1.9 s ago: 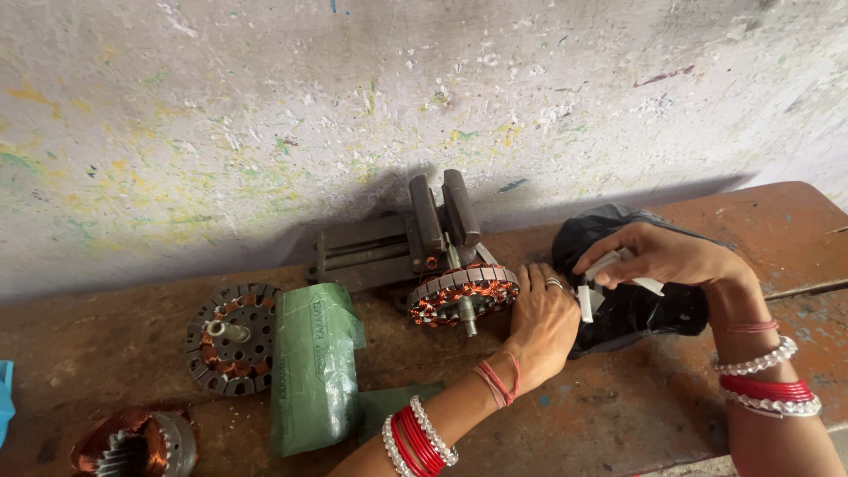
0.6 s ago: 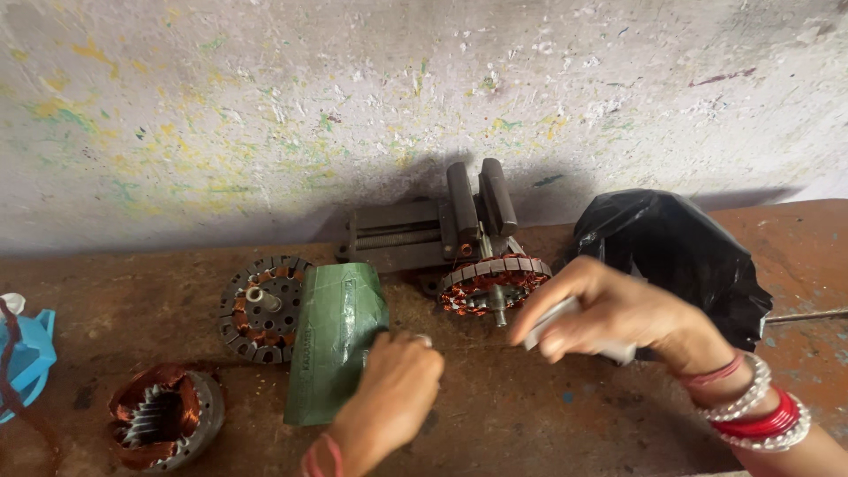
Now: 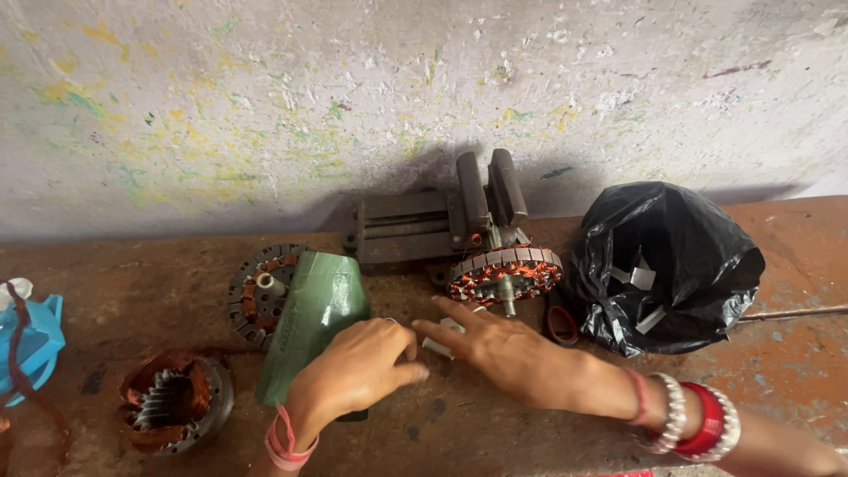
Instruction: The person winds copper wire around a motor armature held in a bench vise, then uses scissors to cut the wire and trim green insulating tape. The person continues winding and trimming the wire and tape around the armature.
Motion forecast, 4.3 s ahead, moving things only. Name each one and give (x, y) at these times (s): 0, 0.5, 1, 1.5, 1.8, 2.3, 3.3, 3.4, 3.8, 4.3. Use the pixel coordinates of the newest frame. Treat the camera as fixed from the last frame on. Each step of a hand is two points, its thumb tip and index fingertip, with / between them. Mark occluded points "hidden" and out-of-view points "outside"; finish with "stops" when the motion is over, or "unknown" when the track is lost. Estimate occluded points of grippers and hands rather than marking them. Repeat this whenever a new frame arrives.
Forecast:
single white insulation strip: hidden hidden (446, 317) (437, 303) (438, 296) (415, 280) (409, 254) (405, 260) (407, 267) hidden
black plastic bag: (662, 269) (656, 274) (754, 271) stops
scissors with black and red handles: (551, 299) (551, 299) (551, 299) (551, 299) (563, 272) (574, 274) (485, 284) (479, 293) (470, 301) (475, 295)
left hand: (420, 373)/(404, 362) (442, 326)/(438, 304) (445, 321)/(445, 309) (432, 310)/(442, 295) (435, 299)/(440, 300) (415, 283)/(424, 284) (412, 257)/(415, 252) (407, 262)/(411, 256) (415, 279)/(416, 273) (427, 281)/(428, 277)
right hand: (490, 365)/(427, 321) (610, 230)/(600, 214) (688, 255)/(687, 217) (555, 305)/(572, 272) (571, 307)/(588, 282) (594, 308)/(612, 316) (506, 342)/(519, 300) (498, 355)/(514, 310) (491, 362)/(507, 313) (492, 365)/(504, 325)

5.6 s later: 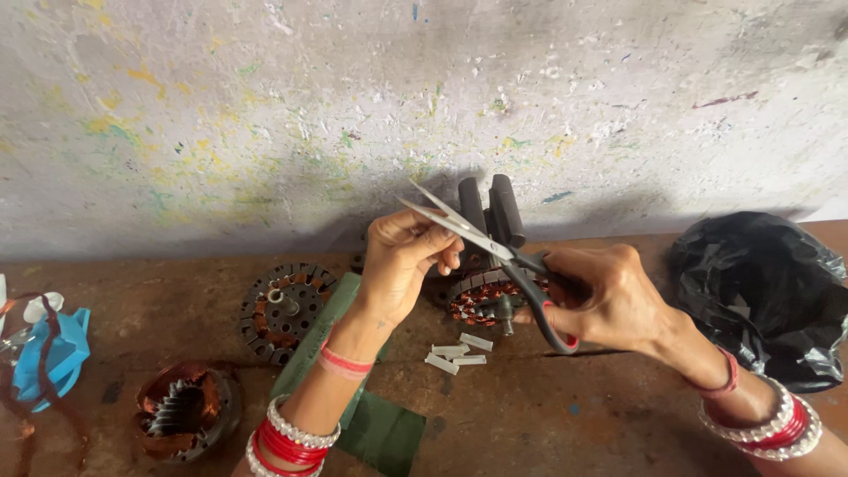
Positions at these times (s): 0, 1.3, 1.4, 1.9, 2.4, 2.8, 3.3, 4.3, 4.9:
scissors with black and red handles: (501, 252) (525, 242) (522, 245) (509, 255) (497, 272) stops
left hand: (446, 230)/(452, 228) (438, 242)/(442, 242) (435, 242)/(438, 233) (432, 243)/(427, 225) (436, 248)/(435, 240) (442, 250)/(417, 228) (440, 250)/(418, 233) stops
right hand: (524, 315)/(530, 270) (535, 301)/(549, 275) (533, 302)/(548, 278) (531, 308)/(549, 266) (546, 317)/(545, 267) (547, 325)/(543, 281) (546, 322)/(542, 276) (538, 323)/(551, 294) (553, 311)/(560, 297)

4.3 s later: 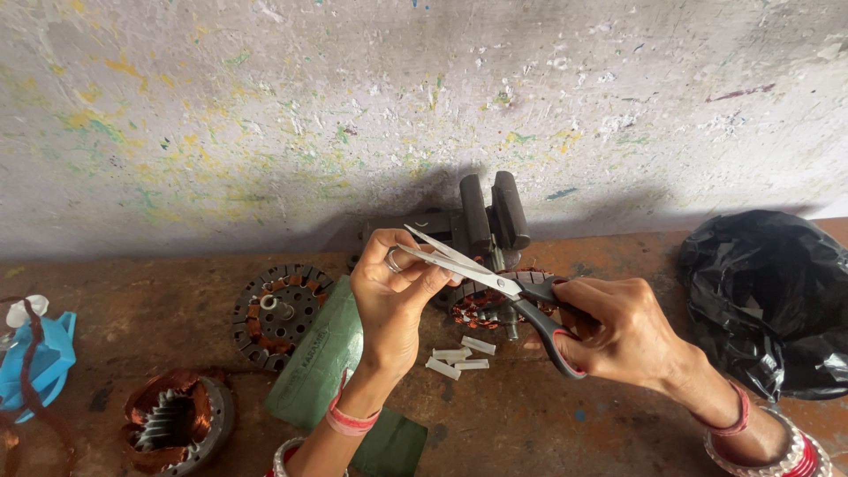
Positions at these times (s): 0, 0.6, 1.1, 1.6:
right hand: (546, 337)/(560, 306) (563, 324)/(570, 309) (563, 322)/(565, 304) (557, 318)/(557, 295)

